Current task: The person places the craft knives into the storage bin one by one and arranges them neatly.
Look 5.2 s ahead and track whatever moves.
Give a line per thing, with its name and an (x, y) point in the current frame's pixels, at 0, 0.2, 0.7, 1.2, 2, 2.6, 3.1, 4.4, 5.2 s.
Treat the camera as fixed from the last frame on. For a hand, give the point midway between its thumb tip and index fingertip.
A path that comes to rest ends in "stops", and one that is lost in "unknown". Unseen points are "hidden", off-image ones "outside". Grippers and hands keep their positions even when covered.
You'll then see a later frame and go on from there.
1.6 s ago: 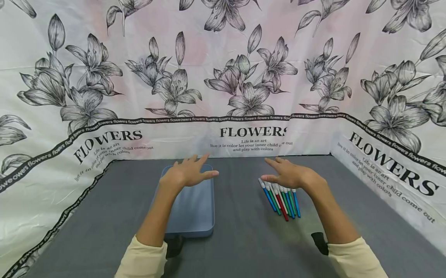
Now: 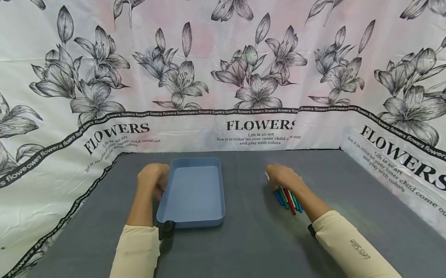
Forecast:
blue craft knife with clear cap: (274, 189) (274, 189) (271, 186) (237, 177) (185, 200) (178, 201) (174, 202) stops
right hand: (277, 186) (277, 187) (272, 184) (244, 176) (190, 196) (183, 199) (183, 195) (292, 184) (298, 192)

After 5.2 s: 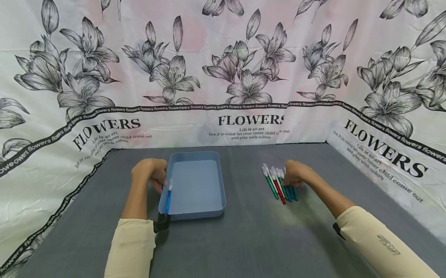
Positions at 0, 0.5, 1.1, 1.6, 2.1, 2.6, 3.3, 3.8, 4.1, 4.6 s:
blue craft knife with clear cap: (286, 186) (286, 186) (287, 185) (282, 180) (257, 179) (220, 182) (182, 197) (172, 196) stops
right hand: (288, 184) (288, 183) (288, 184) (286, 177) (264, 176) (228, 177) (188, 194) (179, 195) stops

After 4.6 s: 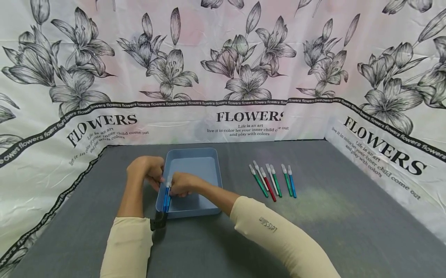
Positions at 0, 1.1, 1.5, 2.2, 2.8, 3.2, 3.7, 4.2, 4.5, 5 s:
blue craft knife with clear cap: (292, 181) (292, 181) (292, 181) (293, 181) (292, 182) (293, 182) (289, 175) (270, 171) (253, 172) (225, 175)
right hand: (178, 193) (244, 167) (279, 168) (297, 178) (295, 182) (295, 180) (292, 175) (275, 173) (259, 173) (232, 175)

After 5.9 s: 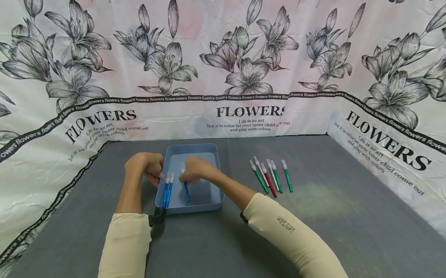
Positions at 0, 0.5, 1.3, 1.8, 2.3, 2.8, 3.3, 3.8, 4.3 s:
blue craft knife with clear cap: (185, 182) (172, 190) stops
right hand: (190, 181) (180, 187) (178, 188) (178, 187) (193, 177) (229, 165) (254, 164) (265, 173) (265, 176)

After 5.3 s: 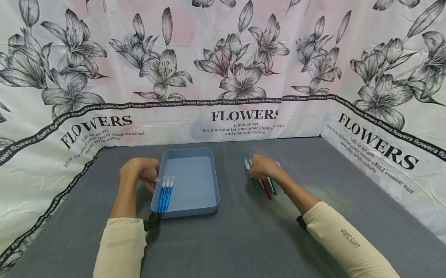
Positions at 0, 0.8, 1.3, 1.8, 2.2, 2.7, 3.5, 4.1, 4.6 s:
green craft knife with clear cap: (251, 176) (233, 172) (206, 175) (185, 186) (177, 192) (172, 194) stops
right hand: (257, 174) (243, 172) (215, 176) (192, 184) (183, 191) (179, 194) (186, 187) (217, 169) (252, 167)

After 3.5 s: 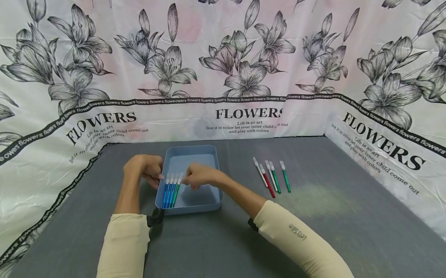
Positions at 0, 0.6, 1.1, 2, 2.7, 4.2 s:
green craft knife with clear cap: (275, 177) (275, 177) (275, 177) (276, 176) (276, 177) (263, 171)
right hand: (190, 185) (221, 167) (257, 166) (279, 170) (279, 170) (268, 165)

